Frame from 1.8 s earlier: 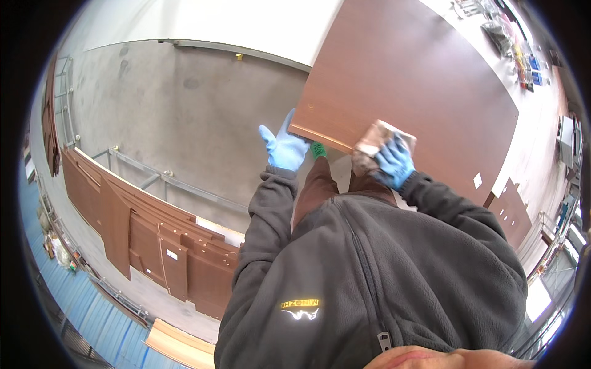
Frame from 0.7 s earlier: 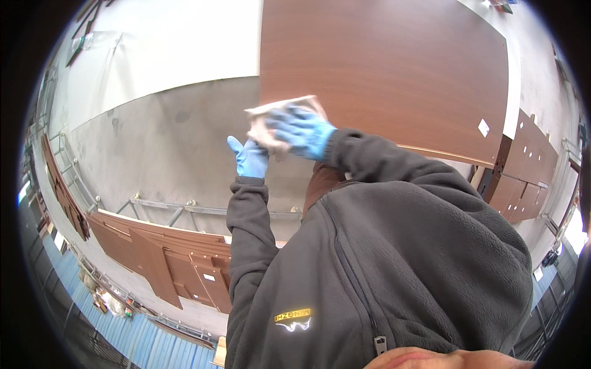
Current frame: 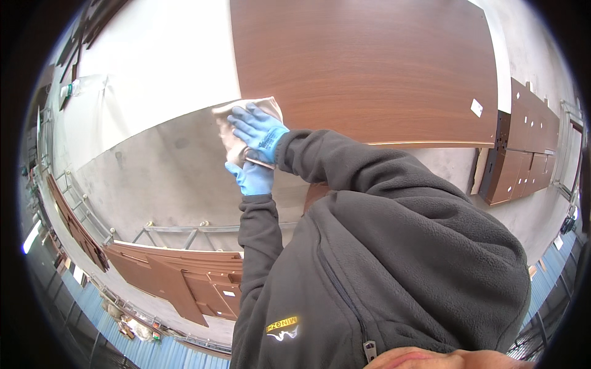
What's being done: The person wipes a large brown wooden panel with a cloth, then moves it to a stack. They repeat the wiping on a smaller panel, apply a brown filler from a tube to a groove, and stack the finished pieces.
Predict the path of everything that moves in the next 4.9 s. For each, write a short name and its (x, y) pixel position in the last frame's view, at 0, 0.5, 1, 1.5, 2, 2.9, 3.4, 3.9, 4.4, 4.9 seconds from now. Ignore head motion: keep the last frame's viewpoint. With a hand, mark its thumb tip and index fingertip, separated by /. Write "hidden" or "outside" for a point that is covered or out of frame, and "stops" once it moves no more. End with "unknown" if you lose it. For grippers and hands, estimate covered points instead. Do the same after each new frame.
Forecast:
large brown wooden panel: (374, 69) (367, 66) (365, 67) (365, 67) (364, 67) (363, 70) (369, 69) (365, 63) (371, 50) (368, 53)
stained beige wiping cloth: (246, 129) (413, 79) (414, 82) (414, 82) (414, 82) (414, 82) (242, 137) (449, 91) (274, 114) outside
left hand: (224, 163)/(254, 138) (234, 154)/(260, 138) (237, 153)/(260, 139) (239, 151)/(261, 138) (239, 151)/(259, 138) (237, 153)/(259, 138) (223, 169)/(252, 146) (232, 158)/(260, 138) (251, 155)/(256, 145) (253, 156)/(260, 149)
right hand: (247, 154)/(232, 128) (398, 84)/(413, 63) (334, 105)/(338, 102) (332, 107)/(339, 104) (328, 105)/(339, 105) (374, 94)/(380, 91) (253, 163)/(240, 143) (432, 84)/(452, 79) (293, 131)/(279, 116) outside

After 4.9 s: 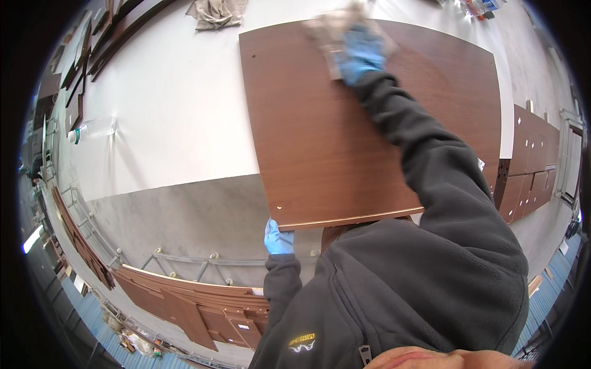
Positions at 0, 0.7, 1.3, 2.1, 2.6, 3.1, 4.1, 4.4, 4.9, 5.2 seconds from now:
large brown wooden panel: (379, 115) (379, 114) (380, 114) (381, 114) (380, 111) (381, 111) (374, 111) (370, 102) (368, 107) (384, 110)
stained beige wiping cloth: (346, 39) (319, 33) (328, 125) (328, 125) (328, 125) (328, 125) (315, 33) (314, 188) (267, 78) (311, 199)
right hand: (334, 48)/(350, 30) (315, 46)/(317, 28) (347, 42)/(349, 50) (334, 36)/(335, 41) (334, 33)/(333, 40) (328, 34)/(331, 41) (298, 33)/(305, 12) (318, 191)/(292, 192) (255, 93)/(235, 72) (312, 207)/(291, 198)

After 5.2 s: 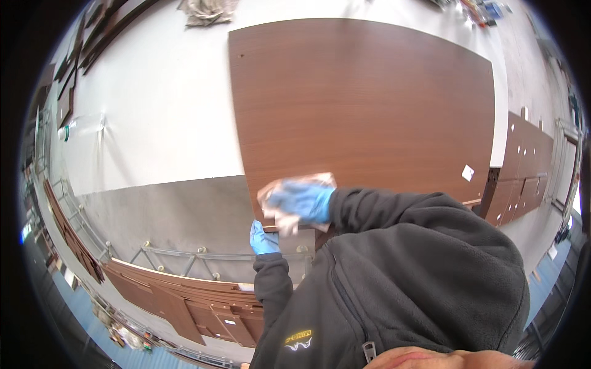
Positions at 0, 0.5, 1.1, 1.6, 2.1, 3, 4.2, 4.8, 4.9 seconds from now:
large brown wooden panel: (374, 113) (365, 126) (366, 121) (366, 120) (366, 116) (372, 119) (402, 115) (468, 205) (474, 215)
stained beige wiping cloth: (295, 201) (453, 136) (409, 111) (461, 81) (255, 168) (497, 129) hidden hidden hidden
left hand: (256, 222)/(259, 213) (252, 219)/(257, 209) (246, 219)/(250, 210) (251, 221)/(256, 212) (251, 221)/(256, 212) (292, 220)/(311, 203) (297, 204)/(308, 189) (319, 201)/(336, 186) (334, 199)/(353, 185)
right hand: (296, 210)/(276, 200) (445, 128)/(459, 120) (400, 106)/(391, 96) (457, 66)/(456, 61) (254, 183)/(231, 179) (491, 129)/(501, 121) (470, 41)/(470, 52) (542, 232)/(541, 223) (542, 245)/(539, 237)

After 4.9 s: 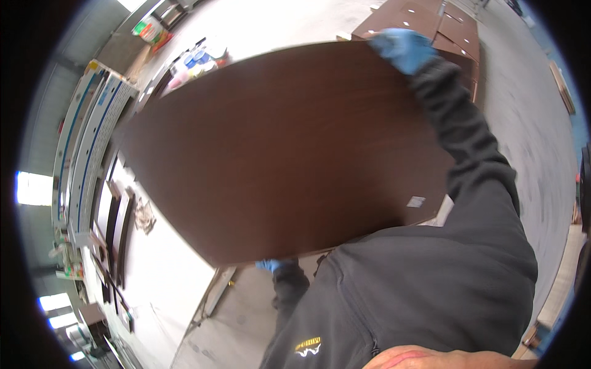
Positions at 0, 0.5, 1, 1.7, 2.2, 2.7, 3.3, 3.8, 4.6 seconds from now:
large brown wooden panel: (300, 152) (477, 110) (491, 111) (433, 20) outside outside outside outside outside
left hand: (255, 250)/(265, 232) (403, 135)/(419, 143) (431, 110)/(443, 122) (387, 26)/(397, 31) (346, 2)/(353, 4) outside outside outside outside
right hand: (369, 40)/(377, 42) (570, 146)/(574, 140) (563, 130)/(568, 136) (499, 15)/(507, 24) outside outside outside outside outside

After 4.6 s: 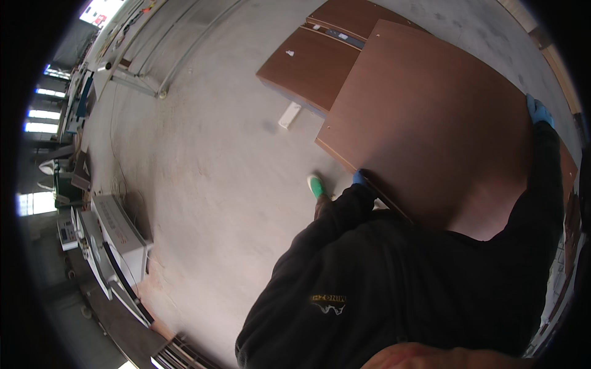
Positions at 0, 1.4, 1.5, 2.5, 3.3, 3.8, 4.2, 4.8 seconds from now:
large brown wooden panel: (439, 129) (314, 70) (315, 72) (328, 83) (332, 90) stops
left hand: (360, 168)/(374, 168) (263, 92)/(272, 98) (265, 95)/(274, 100) (276, 91)/(281, 92) (266, 99)/(261, 92) (259, 86)/(263, 90) (264, 81)/(268, 84) (267, 92)/(265, 95)
right hand: (527, 98)/(535, 103) (375, 53)/(383, 59) (374, 55)/(382, 61) (356, 71)/(364, 67) (356, 138)/(353, 139) (357, 139)/(355, 139) (358, 143)/(356, 144) (361, 138)/(360, 139)

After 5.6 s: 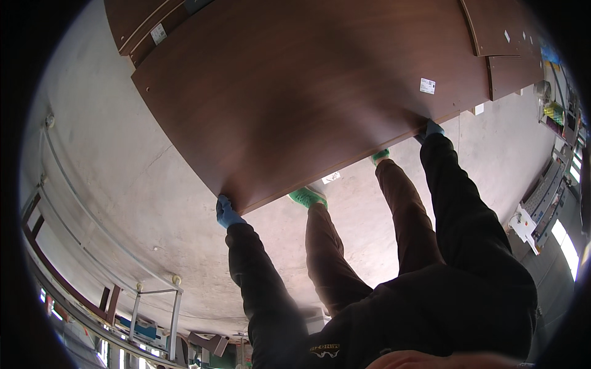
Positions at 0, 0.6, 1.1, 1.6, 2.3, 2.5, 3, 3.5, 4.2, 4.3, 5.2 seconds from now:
large brown wooden panel: (314, 78) (314, 79) (312, 73) (307, 75) (303, 65) (303, 71) (303, 75) (306, 66) (307, 43) stops
left hand: (221, 195)/(222, 194) (223, 194)/(224, 193) (183, 149)/(184, 146) (180, 146)/(182, 145) (180, 152)/(187, 154) (214, 190)/(219, 186) (240, 194)/(247, 185) (233, 196)/(243, 189) (344, 228)/(340, 227) (350, 231)/(346, 232) (488, 130)/(484, 137)
right hand: (427, 116)/(420, 114) (426, 115)/(421, 113) (425, 115)/(420, 113) (423, 119)/(418, 120) (422, 115)/(413, 120) (425, 113)/(415, 116) (421, 111)/(415, 114) (420, 113)/(410, 115) (405, 238)/(408, 236) (408, 249)/(410, 245) (496, 217)/(491, 214)

